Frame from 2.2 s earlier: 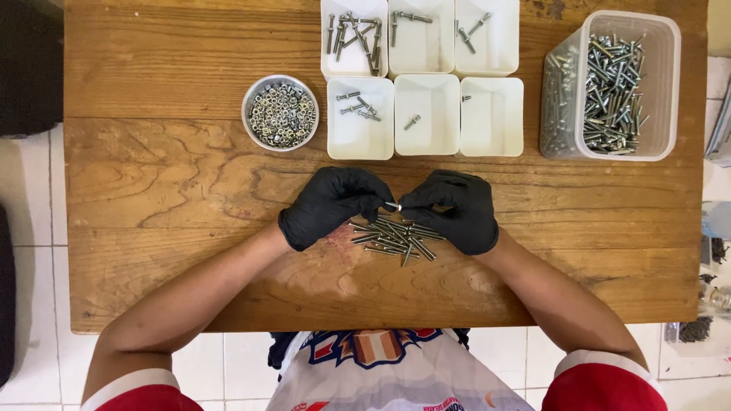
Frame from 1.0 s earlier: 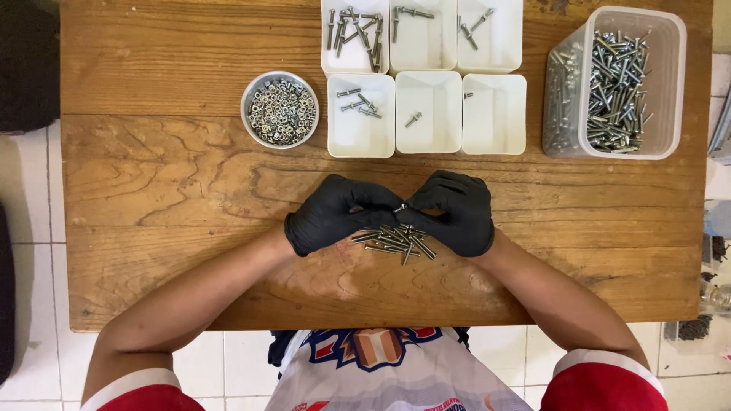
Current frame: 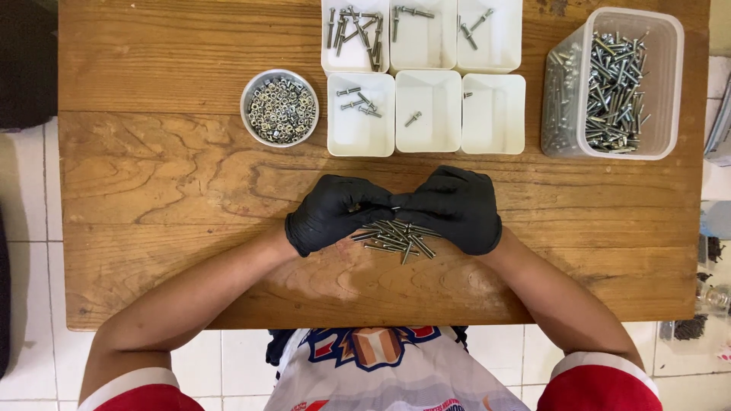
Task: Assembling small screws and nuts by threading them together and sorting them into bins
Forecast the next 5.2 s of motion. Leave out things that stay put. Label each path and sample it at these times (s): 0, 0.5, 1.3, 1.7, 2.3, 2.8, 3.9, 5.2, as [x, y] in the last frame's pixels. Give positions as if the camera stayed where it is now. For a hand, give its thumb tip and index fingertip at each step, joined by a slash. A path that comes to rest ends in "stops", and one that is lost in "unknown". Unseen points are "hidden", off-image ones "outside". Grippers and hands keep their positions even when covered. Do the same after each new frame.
long silver screw: [394, 208] [394, 207] [390, 194] [388, 190] [389, 192] [389, 190] [389, 192] hidden
left hand: [388, 209]/[396, 202] [386, 208]/[393, 198] [385, 195]/[389, 187] [384, 192]/[388, 184] [385, 194]/[389, 187] [383, 195]/[389, 185] [384, 196]/[388, 188] [385, 205]/[389, 194]
right hand: [401, 216]/[397, 200] [400, 213]/[396, 199] [406, 195]/[399, 181] [415, 190]/[404, 189] [409, 195]/[403, 178] [408, 202]/[397, 191] [406, 204]/[401, 195] [404, 205]/[402, 199]

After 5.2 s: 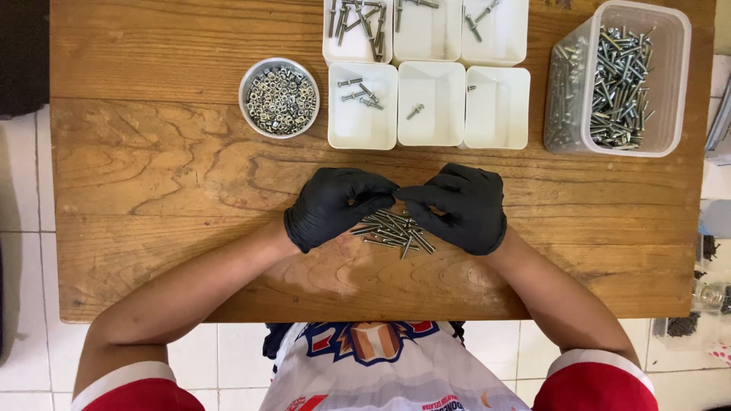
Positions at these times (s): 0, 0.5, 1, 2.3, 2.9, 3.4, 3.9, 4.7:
right hand: [406, 200]/[404, 193] [410, 191]/[409, 187] [408, 195]/[403, 187] [405, 199]/[408, 192] [405, 198]/[401, 186] [423, 185]/[409, 189] [411, 203]/[395, 191] [409, 200]/[399, 187]

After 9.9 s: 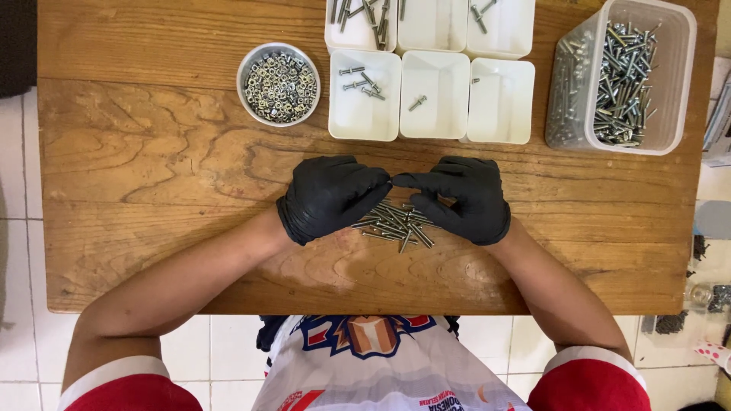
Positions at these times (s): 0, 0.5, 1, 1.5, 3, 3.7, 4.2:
long silver screw: [391, 180] [401, 185] [399, 178] [402, 189] [389, 181] [383, 169] [382, 167]
left hand: [382, 183]/[385, 176] [385, 191]/[388, 180] [380, 184]/[385, 172] [385, 193]/[390, 183] [384, 184]/[389, 171] [377, 174]/[375, 164] [381, 168]/[378, 159]
right hand: [410, 190]/[402, 179] [411, 187]/[405, 172] [411, 196]/[405, 187] [411, 189]/[410, 174] [408, 180]/[401, 174] [393, 183]/[392, 160] [378, 107]/[368, 91]

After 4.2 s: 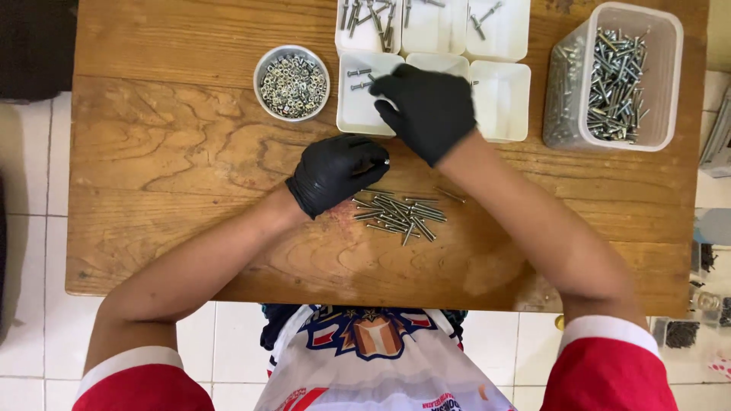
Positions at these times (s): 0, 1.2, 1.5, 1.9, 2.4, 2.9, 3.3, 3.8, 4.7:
short screw with nut: hidden [392, 164] [391, 164] [390, 164] [402, 124] [356, 67] stops
medium screw with nut: [477, 27] [477, 27] [477, 27] [477, 27] [477, 27] [477, 27] hidden hidden [401, 172]
right hand: [383, 105]/[374, 90] [399, 166]/[397, 159] [398, 167]/[399, 159] [398, 166]/[398, 160] [402, 127]/[405, 119] [431, 97]/[420, 87] [471, 25]/[485, 8] [480, 58]/[479, 41] [401, 173]/[399, 166]

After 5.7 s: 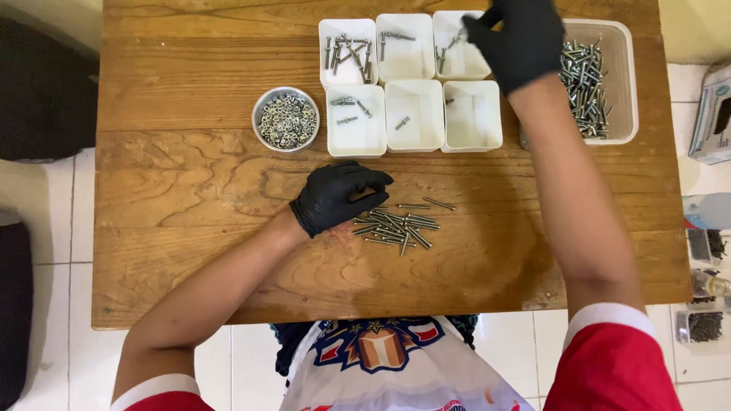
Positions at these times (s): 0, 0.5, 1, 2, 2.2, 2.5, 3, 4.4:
thin silver screw: [440, 203] [435, 196] [431, 189] [422, 182] [422, 183] [422, 181] [421, 180] [386, 193]
long screws with nuts: hidden hidden hidden hidden hidden hidden [380, 40] [379, 196]
left hand: [384, 194]/[389, 179] [390, 198]/[392, 188] [390, 214]/[402, 202] [385, 190]/[390, 182] [379, 102]/[371, 91] [382, 44]/[383, 33] [378, 50]/[382, 30] [379, 200]/[378, 186]
right hand: [467, 22]/[485, 24] [444, 197]/[440, 182] [441, 188]/[441, 179] [420, 186]/[414, 177] [419, 183]/[415, 176] [422, 182]/[414, 174] [420, 183]/[416, 175] [387, 194]/[389, 179]

